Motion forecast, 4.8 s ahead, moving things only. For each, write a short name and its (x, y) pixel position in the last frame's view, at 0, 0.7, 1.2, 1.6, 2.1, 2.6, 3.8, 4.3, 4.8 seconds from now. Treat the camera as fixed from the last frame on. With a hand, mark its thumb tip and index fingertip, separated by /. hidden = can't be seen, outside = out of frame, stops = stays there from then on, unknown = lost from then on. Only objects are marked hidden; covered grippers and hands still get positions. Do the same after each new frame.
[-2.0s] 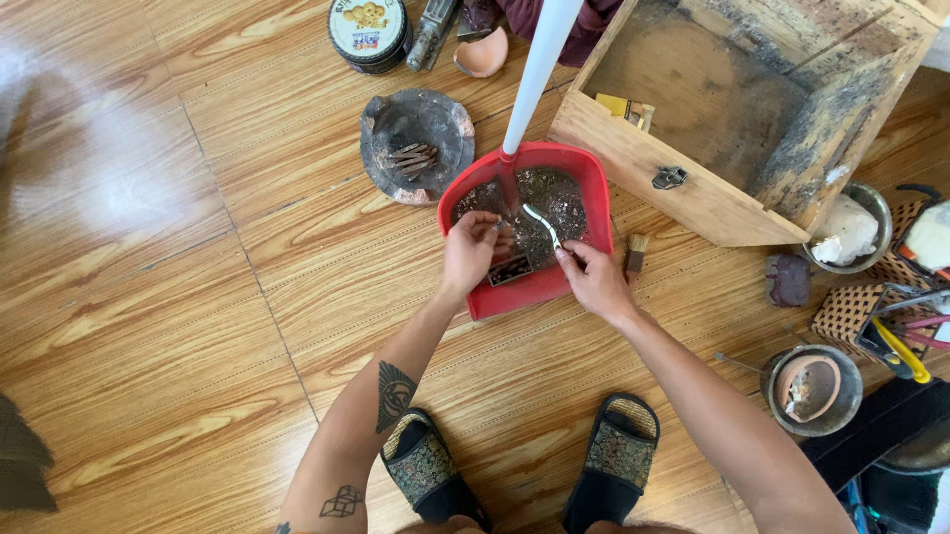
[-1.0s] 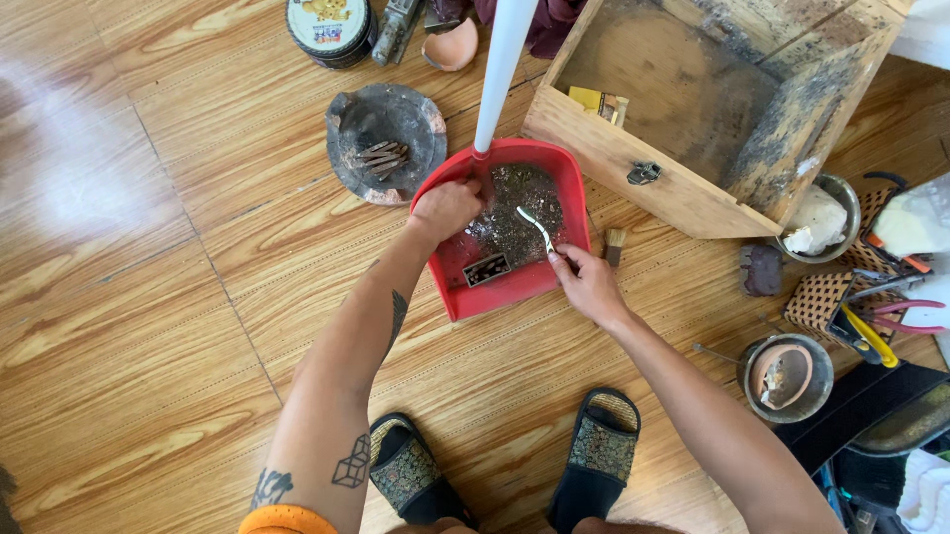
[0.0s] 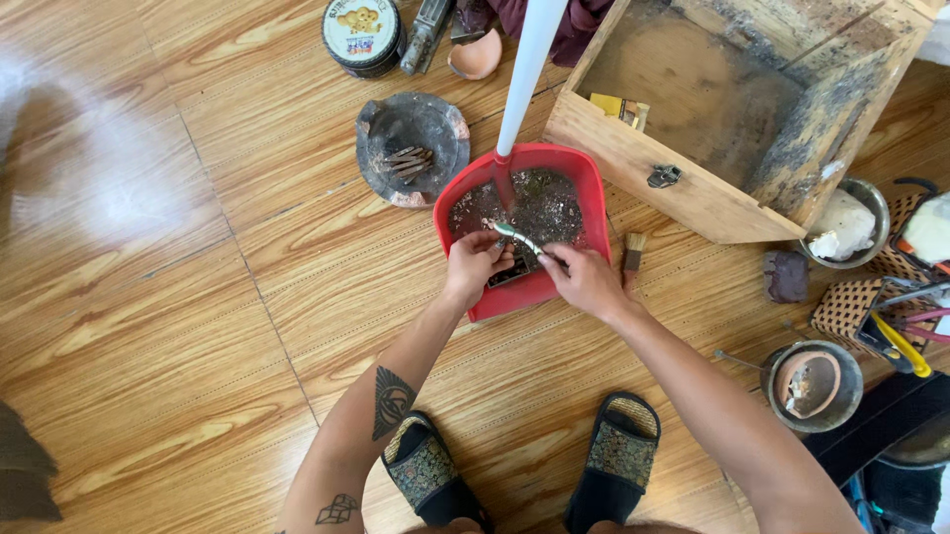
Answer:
white and green wire brush: (528, 243) (537, 244) (535, 246) (549, 231) stops

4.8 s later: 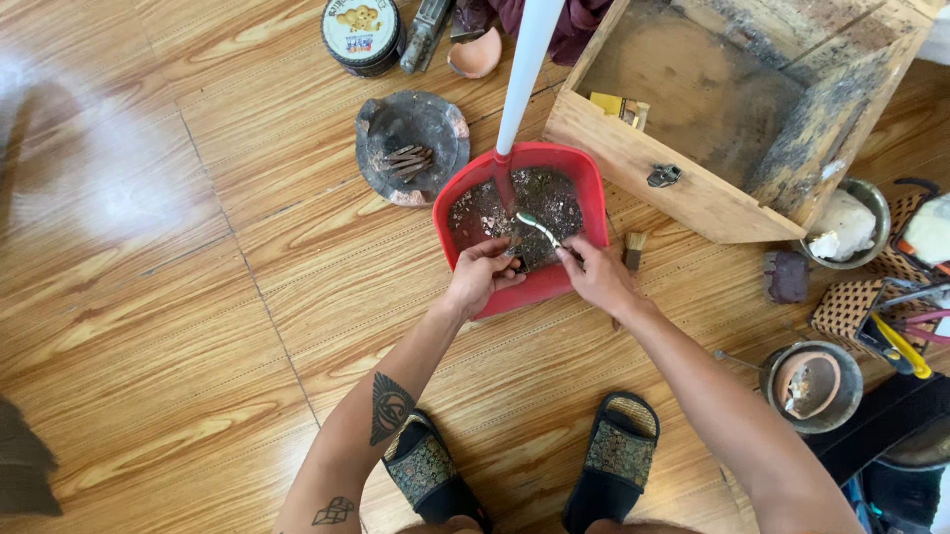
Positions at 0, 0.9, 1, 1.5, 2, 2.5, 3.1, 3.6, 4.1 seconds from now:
white and green wire brush: (548, 234) (533, 243) (533, 240) (536, 245) (538, 244) (538, 236) (529, 245) (535, 242) (535, 240)

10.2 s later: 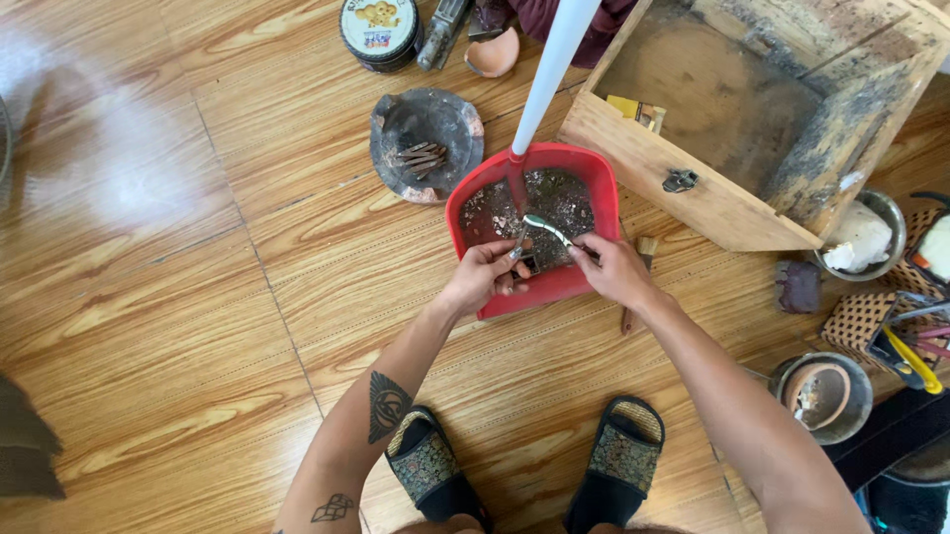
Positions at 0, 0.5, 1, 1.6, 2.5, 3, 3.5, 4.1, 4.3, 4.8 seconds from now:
white and green wire brush: (557, 233) (564, 237) (569, 246) (564, 238) (566, 244) (580, 213) (582, 192) (559, 223) stops
small brown metal rod: (521, 240) (440, 169) (423, 143) stops
small brown metal rod: hidden hidden hidden hidden hidden (488, 230) (517, 255) (516, 231) stops
left hand: (520, 256)/(528, 244) (449, 190)/(447, 177) (406, 146)/(411, 133) (508, 275)/(506, 268) (508, 272)/(511, 265) (492, 244)/(493, 240) (522, 265)/(530, 242) (514, 237)/(522, 232) stops
right hand: (574, 259)/(568, 253) (578, 258)/(575, 250) (584, 267)/(583, 259) (578, 263)/(576, 254) (579, 269)/(578, 260) (573, 249)/(574, 247) (553, 232)/(557, 224) (575, 245)/(570, 237) (571, 253)/(564, 245) (574, 254)/(564, 250)

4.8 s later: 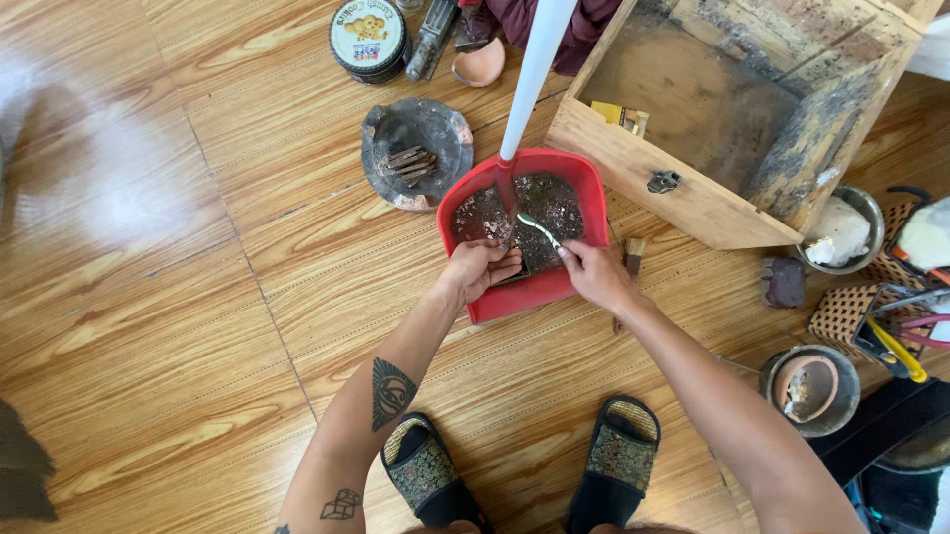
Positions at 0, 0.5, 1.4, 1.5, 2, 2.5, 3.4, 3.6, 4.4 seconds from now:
white and green wire brush: (546, 233) (544, 232) (545, 238) (537, 244) (535, 238) (532, 248) (541, 236) (547, 236) (534, 250)

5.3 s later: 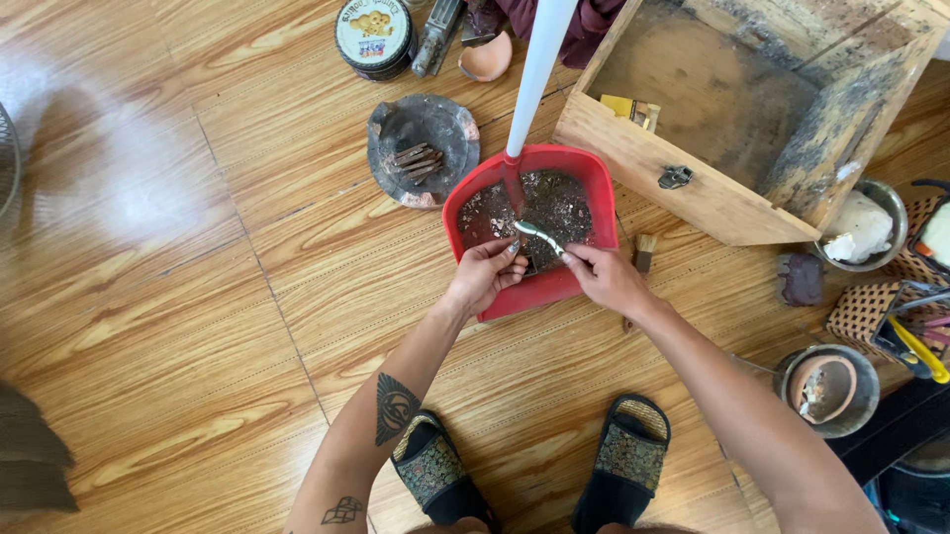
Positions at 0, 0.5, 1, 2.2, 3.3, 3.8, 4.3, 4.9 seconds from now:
white and green wire brush: (549, 240) (541, 242) (563, 226) (548, 230) (546, 238) (545, 234) (546, 226) (535, 249)

